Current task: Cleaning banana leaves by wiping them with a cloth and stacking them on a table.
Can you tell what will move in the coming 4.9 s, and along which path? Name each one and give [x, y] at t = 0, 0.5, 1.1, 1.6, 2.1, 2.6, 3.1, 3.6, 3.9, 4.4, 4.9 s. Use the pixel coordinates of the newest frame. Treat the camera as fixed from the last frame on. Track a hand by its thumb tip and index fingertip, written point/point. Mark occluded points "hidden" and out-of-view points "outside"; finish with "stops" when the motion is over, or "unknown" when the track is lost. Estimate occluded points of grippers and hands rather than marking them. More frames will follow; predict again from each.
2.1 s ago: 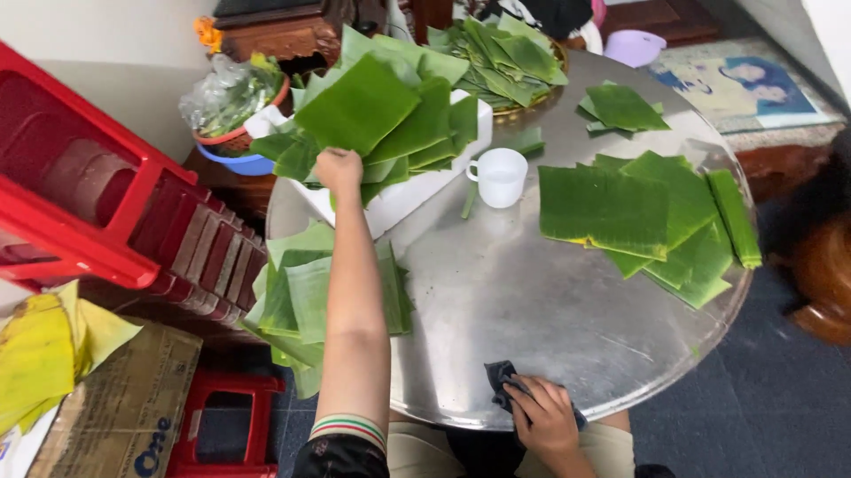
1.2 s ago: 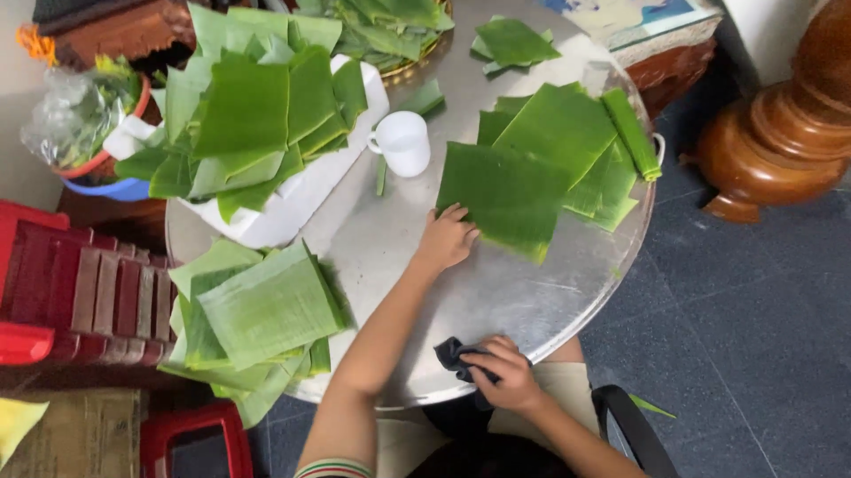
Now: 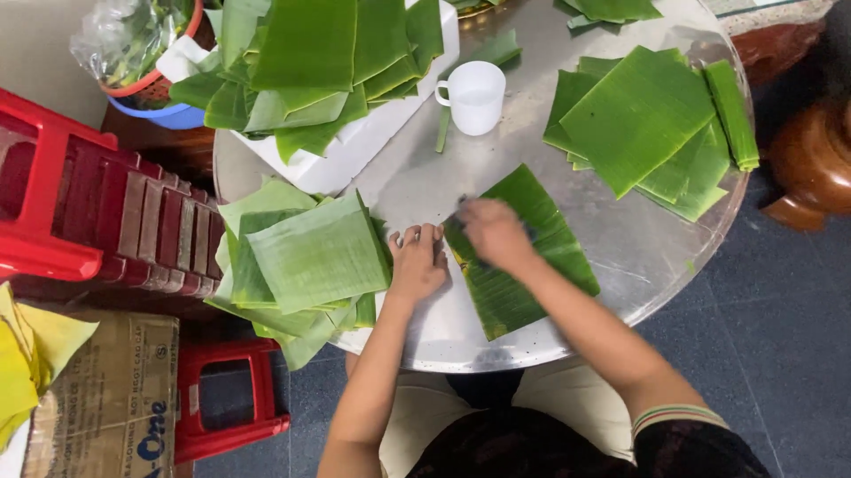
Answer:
dark blue-grey cloth: [476, 220] [490, 312] [525, 253] [497, 285] [508, 203] [619, 240] [620, 282] [629, 281] [629, 254] [447, 243] [457, 240]
banana leaf piece with yellow spot: [520, 252] [523, 248] [524, 254] [524, 251] [514, 248] [520, 251] [522, 252] [525, 240] [511, 276] [517, 268] [514, 263]
left hand: [443, 257]/[438, 243] [456, 267]/[453, 236] [476, 292]/[453, 239] [463, 292]/[449, 242] [508, 336]/[500, 306] [481, 331]/[494, 317] [493, 336]/[497, 323] [434, 231]/[441, 223] [430, 252]/[423, 226] [438, 277]/[419, 240] [445, 281]/[423, 245]
right hand: [463, 228]/[459, 219] [474, 326]/[461, 321] [513, 263]/[508, 257] [483, 294]/[477, 288] [503, 212]/[498, 207] [632, 233]/[629, 220] [632, 268]/[633, 256] [647, 268]/[656, 255] [627, 246]/[671, 215] [445, 263]/[427, 246] [447, 262]/[430, 249]

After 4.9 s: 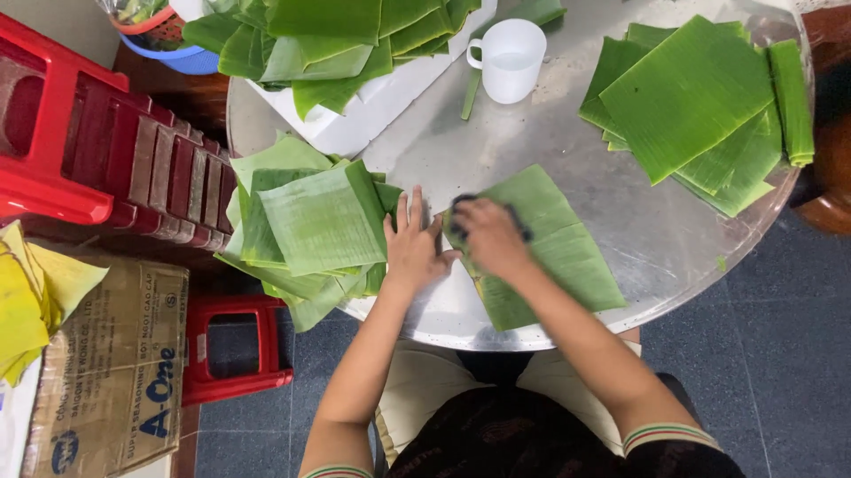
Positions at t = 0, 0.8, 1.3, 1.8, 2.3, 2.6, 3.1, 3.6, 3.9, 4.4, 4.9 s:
dark blue-grey cloth: [476, 218] [504, 253] [498, 334] [477, 276] [494, 268] [579, 237] [581, 245] [596, 247] [491, 214] [504, 229] [596, 216]
banana leaf piece with yellow spot: [537, 248] [534, 248] [527, 247] [526, 249] [525, 255] [519, 255] [516, 258] [515, 257] [516, 256] [521, 254] [526, 248]
left hand: [460, 258]/[440, 220] [459, 247]/[443, 219] [462, 266]/[438, 214] [443, 254]/[433, 216] [466, 287]/[435, 219] [474, 292]/[437, 220] [465, 293]/[436, 227] [467, 295]/[436, 229] [466, 294]/[435, 229] [473, 261]/[440, 228] [452, 215]/[455, 203]
right hand: [464, 240]/[447, 225] [489, 267]/[481, 266] [494, 327]/[481, 334] [471, 288]/[454, 283] [475, 283]/[471, 262] [569, 243]/[562, 232] [574, 267]/[565, 257] [591, 258]/[580, 250] [492, 216]/[481, 209] [502, 239]/[496, 237] [589, 222]/[586, 215]

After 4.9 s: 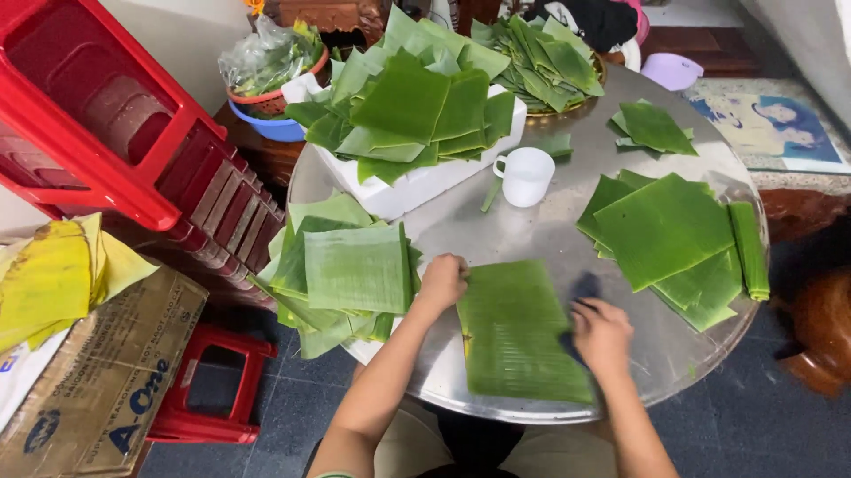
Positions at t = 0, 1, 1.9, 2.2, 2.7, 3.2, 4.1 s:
dark blue-grey cloth: [582, 308] [609, 347] [478, 343] [520, 281] [506, 280] [549, 291] [569, 333]
banana leaf piece with yellow spot: [519, 331] [411, 120] stops
green banana leaf piece: [664, 230] [664, 230] [526, 345] [514, 345] stops
left hand: [459, 283]/[464, 274] [588, 248]/[603, 229] [454, 390]/[455, 377] [451, 390]/[453, 377] [444, 393]/[448, 374] [436, 392]/[443, 371] [439, 376]/[444, 364]
right hand: [576, 312]/[574, 306] [607, 341]/[607, 336] [475, 353]/[471, 347] [525, 288]/[519, 277] [486, 286]/[486, 279] [525, 300]/[530, 285] [560, 345]/[566, 321]

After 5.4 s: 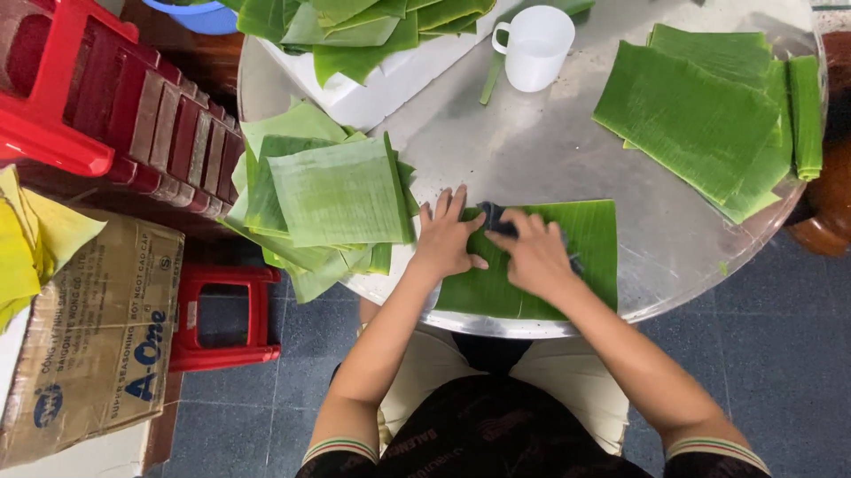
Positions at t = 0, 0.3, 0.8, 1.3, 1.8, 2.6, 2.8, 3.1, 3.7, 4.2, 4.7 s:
dark blue-grey cloth: [512, 228] [506, 263] [642, 333] [728, 326] [471, 174] [480, 176] [481, 180] [490, 180] [491, 197] [498, 272] [490, 170]
green banana leaf piece: [529, 260] [533, 259] [533, 260] [540, 226] [537, 216] [531, 208] [531, 206] [532, 205] [534, 210] [536, 211] [534, 219]
left hand: [488, 269]/[484, 217] [467, 239]/[484, 215] [489, 219]/[498, 207] [441, 216]/[467, 198] [446, 207]/[454, 188] [447, 200]/[444, 193] [446, 200]/[443, 193] [448, 198]/[442, 195] [451, 197]/[449, 185] [470, 215]/[461, 180] [485, 249]/[463, 196]
right hand: [518, 262]/[494, 242] [514, 296]/[485, 280] [662, 341]/[652, 311] [774, 343]/[764, 304] [469, 199]/[459, 174] [477, 198]/[462, 173] [484, 193]/[468, 179] [490, 200]/[469, 189] [487, 223]/[469, 198] [513, 283]/[494, 268] [494, 178]/[486, 160]

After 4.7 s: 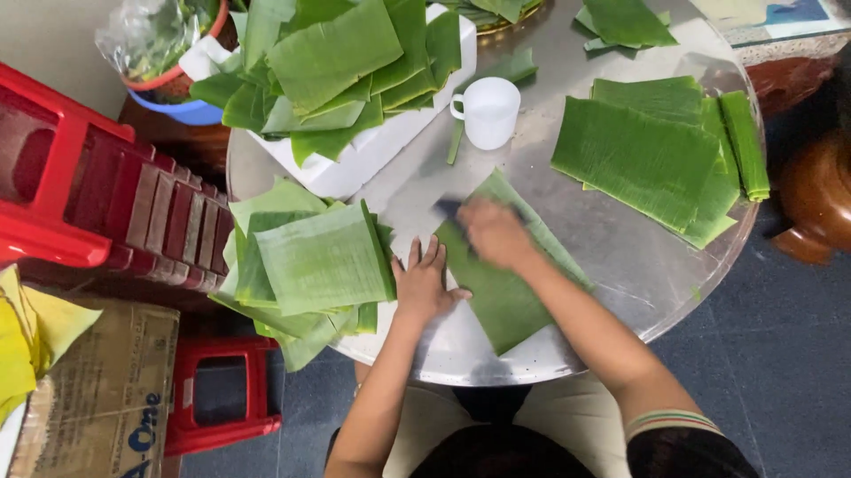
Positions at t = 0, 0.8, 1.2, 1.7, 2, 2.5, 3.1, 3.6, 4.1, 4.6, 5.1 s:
dark blue-grey cloth: [465, 219] [490, 219] [536, 217] [509, 272] [552, 262] [502, 301] [585, 294] [590, 317] [596, 312] [596, 308] [603, 317]
green banana leaf piece: [511, 262] [512, 264] [508, 262] [510, 259] [506, 259] [508, 256] [506, 258] [516, 259] [508, 222] outside [337, 21]
left hand: [468, 296]/[442, 247] [472, 294]/[445, 248] [473, 296]/[445, 249] [471, 295]/[445, 248] [473, 295]/[446, 246] [471, 295]/[446, 247] [460, 252]/[441, 234] [451, 244]/[441, 221] [424, 190]/[444, 178] [332, 96]/[336, 79] [575, 202]/[603, 162]
right hand: [470, 226]/[461, 211] [484, 241]/[485, 218] [516, 234]/[527, 209] [501, 302]/[493, 274] [536, 284]/[538, 258] [508, 323]/[496, 302] [572, 323]/[569, 296] [592, 327]/[591, 315] [601, 324]/[599, 312] stops

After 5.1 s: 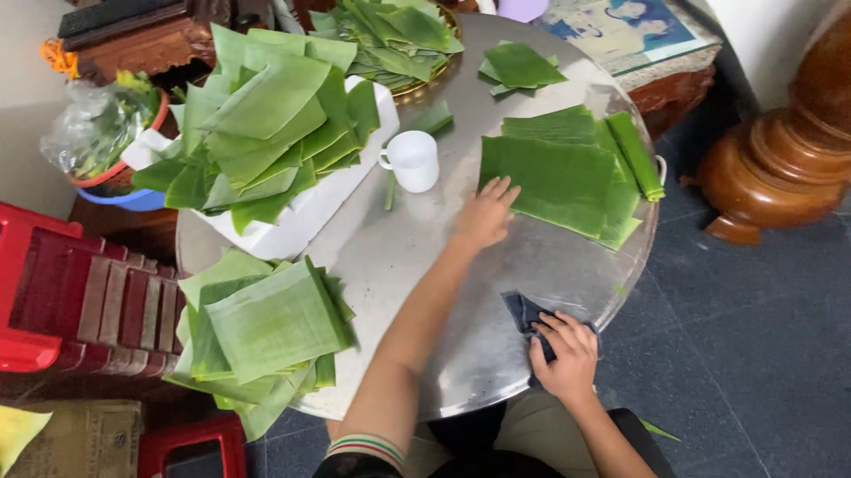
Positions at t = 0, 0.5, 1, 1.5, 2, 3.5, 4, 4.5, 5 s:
dark blue-grey cloth: [537, 325] [516, 341] [397, 280] [410, 277] [496, 253] [546, 312] [614, 278] [568, 274] [547, 289]
green banana leaf piece: [548, 182] [490, 267] [461, 291] [455, 289] [440, 296] [473, 246] [370, 289] [424, 267] [436, 305]
left hand: [501, 225]/[517, 187] [446, 309]/[447, 290] [394, 319]/[395, 315] [382, 320]/[380, 303] [410, 320]/[401, 303] [452, 295]/[470, 284] [322, 271]/[328, 270] [481, 323]/[484, 325] [361, 351]/[357, 315]
right hand: [534, 337]/[534, 326] [533, 337]/[523, 330] [388, 300]/[381, 292] [403, 307]/[392, 295] [482, 277]/[479, 259] [562, 295]/[566, 288] [648, 269]/[637, 269] [569, 275]/[569, 261] [393, 355]/[376, 326]

